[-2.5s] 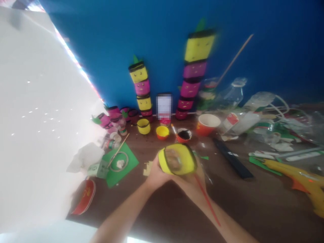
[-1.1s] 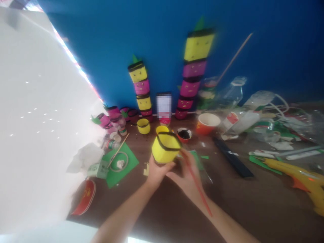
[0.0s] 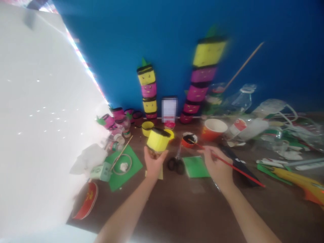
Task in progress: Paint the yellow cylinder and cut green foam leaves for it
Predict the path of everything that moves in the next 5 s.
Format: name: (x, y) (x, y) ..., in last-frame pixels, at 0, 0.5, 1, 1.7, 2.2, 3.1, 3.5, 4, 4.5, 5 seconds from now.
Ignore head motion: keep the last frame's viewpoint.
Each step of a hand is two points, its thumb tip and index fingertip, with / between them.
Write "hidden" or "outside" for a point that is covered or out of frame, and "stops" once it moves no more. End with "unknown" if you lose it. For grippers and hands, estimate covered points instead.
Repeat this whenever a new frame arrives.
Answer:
long red paintbrush: (221, 159) (232, 166) (211, 185) (208, 184) stops
right hand: (206, 148)/(202, 149) (214, 151)/(210, 150) (194, 173)/(197, 175) (188, 169)/(190, 175) (188, 167)/(190, 174) (188, 167)/(189, 174) stops

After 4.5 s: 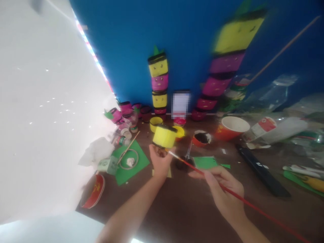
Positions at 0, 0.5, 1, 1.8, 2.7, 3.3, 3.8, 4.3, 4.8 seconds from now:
right hand: (203, 169)/(202, 175) (204, 170)/(201, 174) (204, 171)/(201, 175) (204, 171)/(202, 174) (205, 171)/(202, 174) (199, 178)/(197, 175) (198, 176)/(196, 173) (204, 173)/(201, 173) (201, 170)/(196, 171)

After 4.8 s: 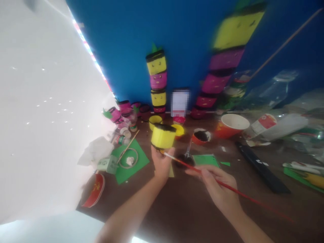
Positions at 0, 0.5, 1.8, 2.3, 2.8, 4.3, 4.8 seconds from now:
large yellow cylinder with black rim: (164, 137) (165, 137) (160, 136) (166, 136) (178, 144) (184, 148) (175, 143)
long red paintbrush: (222, 184) (222, 183) (234, 182) (245, 184) (235, 187) (243, 177) (252, 197)
left hand: (173, 146)/(161, 139) (174, 147)/(161, 139) (169, 145)/(161, 141) (167, 146)/(168, 152) (173, 160)/(179, 157) (176, 164)/(187, 159) (167, 156)/(186, 154)
right hand: (200, 168)/(195, 169) (200, 166)/(195, 168) (216, 165)/(210, 166) (227, 160)/(218, 157) (216, 164)/(212, 156) (195, 184)/(247, 161) (205, 175)/(241, 152)

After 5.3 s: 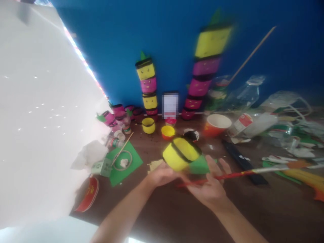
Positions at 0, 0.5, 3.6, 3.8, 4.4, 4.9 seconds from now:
large yellow cylinder with black rim: (181, 155) (187, 160) (174, 155) (165, 140) (159, 138) (160, 138)
long red paintbrush: (237, 184) (246, 183) hidden (257, 182) (243, 151) (246, 157)
left hand: (174, 172)/(186, 162) (179, 179)/(190, 163) (169, 167)/(151, 130) (166, 154)/(144, 128) (161, 147)/(144, 132) (161, 148)/(146, 132)

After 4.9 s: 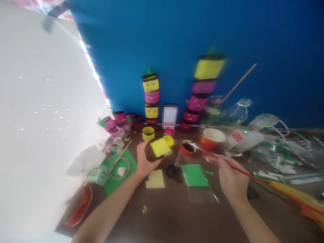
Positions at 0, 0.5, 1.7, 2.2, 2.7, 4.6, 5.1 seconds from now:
long red paintbrush: (240, 171) (226, 178) (222, 180) (220, 182) (222, 182) (228, 177) hidden
left hand: (161, 157)/(147, 141) (162, 159)/(152, 142) (162, 160)/(155, 144) stops
right hand: (218, 158)/(214, 155) (202, 169)/(199, 169) (201, 170)/(197, 171) (198, 172)/(194, 173) (203, 172)/(199, 172) (209, 169)/(206, 169) unknown

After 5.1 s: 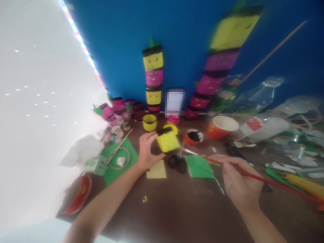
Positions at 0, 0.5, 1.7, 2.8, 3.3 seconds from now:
long red paintbrush: hidden hidden (238, 175) (244, 171) (243, 173)

